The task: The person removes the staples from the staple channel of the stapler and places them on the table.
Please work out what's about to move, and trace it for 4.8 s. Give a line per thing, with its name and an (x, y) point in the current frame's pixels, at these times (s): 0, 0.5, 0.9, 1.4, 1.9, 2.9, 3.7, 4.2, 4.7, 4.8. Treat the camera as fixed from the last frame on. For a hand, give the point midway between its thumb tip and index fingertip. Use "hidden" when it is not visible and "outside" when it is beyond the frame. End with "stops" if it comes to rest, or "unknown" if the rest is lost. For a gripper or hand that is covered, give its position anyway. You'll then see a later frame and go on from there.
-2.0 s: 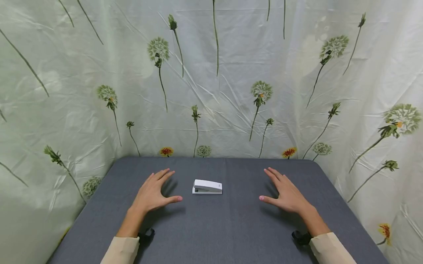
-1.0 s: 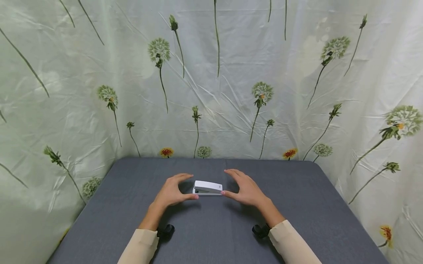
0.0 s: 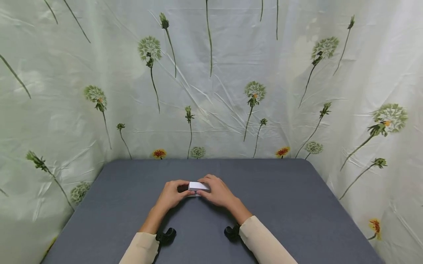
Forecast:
white stapler: (201, 188) (201, 187) (203, 189) (206, 191) stops
right hand: (194, 188) (194, 188) (198, 183) (208, 178) (216, 179) (230, 184) (233, 189) (228, 184) (211, 187) (209, 189)

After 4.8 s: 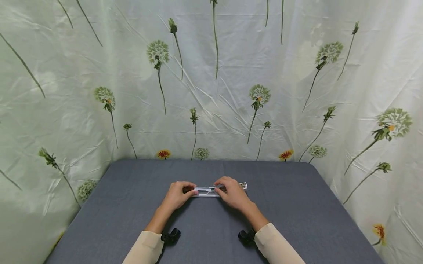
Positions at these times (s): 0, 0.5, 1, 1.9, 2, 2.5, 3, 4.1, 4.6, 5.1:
silver strip of staples: hidden hidden hidden (206, 188) (206, 188) (208, 187) (215, 185) (239, 181) (248, 181) (255, 185)
right hand: (212, 189) (209, 193) (208, 193) (205, 189) (205, 190) (207, 189) (214, 187) (239, 183) (249, 183) (255, 187)

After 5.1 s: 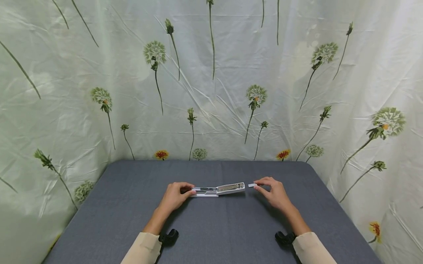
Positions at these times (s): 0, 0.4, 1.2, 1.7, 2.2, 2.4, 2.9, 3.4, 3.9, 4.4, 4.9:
silver strip of staples: (252, 185) (254, 189) (253, 193) stops
right hand: (253, 186) (254, 190) (253, 194) (254, 196) (255, 196) (255, 196) (254, 190) (243, 183) (228, 180) (210, 181) (201, 189)

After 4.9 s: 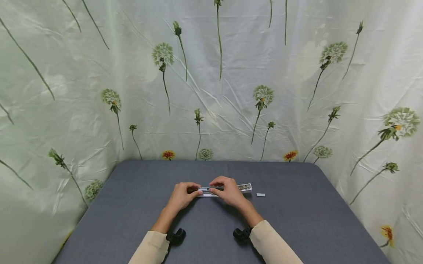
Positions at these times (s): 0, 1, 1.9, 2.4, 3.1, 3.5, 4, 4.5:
white stapler: (210, 194) (206, 193) (240, 189) (240, 189) (209, 194) (213, 194) (215, 193) (217, 193)
silver strip of staples: hidden hidden (202, 189) (202, 188) (204, 187) (210, 185) (215, 182) (224, 180)
right hand: (207, 189) (205, 193) (203, 190) (201, 190) (205, 188) (210, 186) (216, 183) (224, 182)

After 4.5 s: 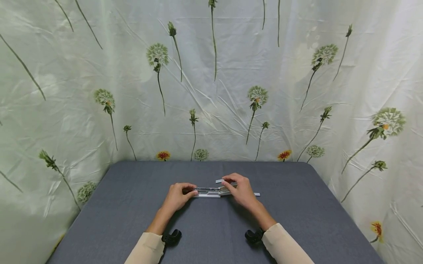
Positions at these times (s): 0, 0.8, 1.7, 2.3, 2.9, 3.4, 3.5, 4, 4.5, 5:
silver strip of staples: (219, 180) (236, 180) (258, 182) (266, 185) (271, 191) (268, 192) stops
right hand: (220, 182) (237, 182) (259, 184) (268, 187) (273, 192) (270, 193) stops

